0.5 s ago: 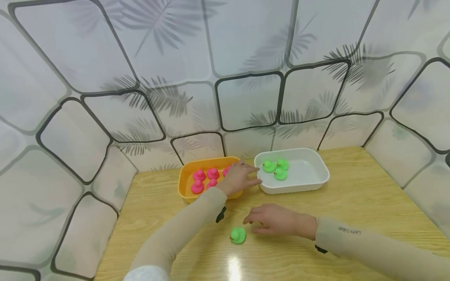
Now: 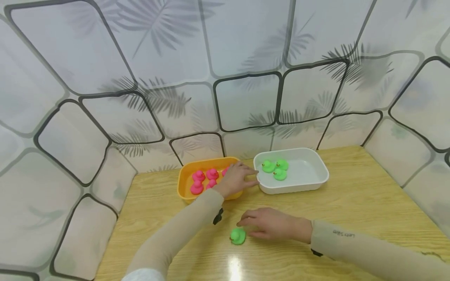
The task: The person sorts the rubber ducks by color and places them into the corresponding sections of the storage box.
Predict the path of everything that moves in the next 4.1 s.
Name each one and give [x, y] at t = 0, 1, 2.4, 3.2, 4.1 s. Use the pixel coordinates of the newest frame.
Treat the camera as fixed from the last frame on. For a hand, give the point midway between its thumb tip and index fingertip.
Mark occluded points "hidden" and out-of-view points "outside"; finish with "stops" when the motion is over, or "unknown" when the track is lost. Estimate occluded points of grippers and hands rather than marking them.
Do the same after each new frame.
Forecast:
green rubber duck: [238, 236] [244, 239] [284, 218] [296, 176] [296, 168]
right hand: [243, 229] [242, 239] [281, 217] [294, 174] [293, 168]

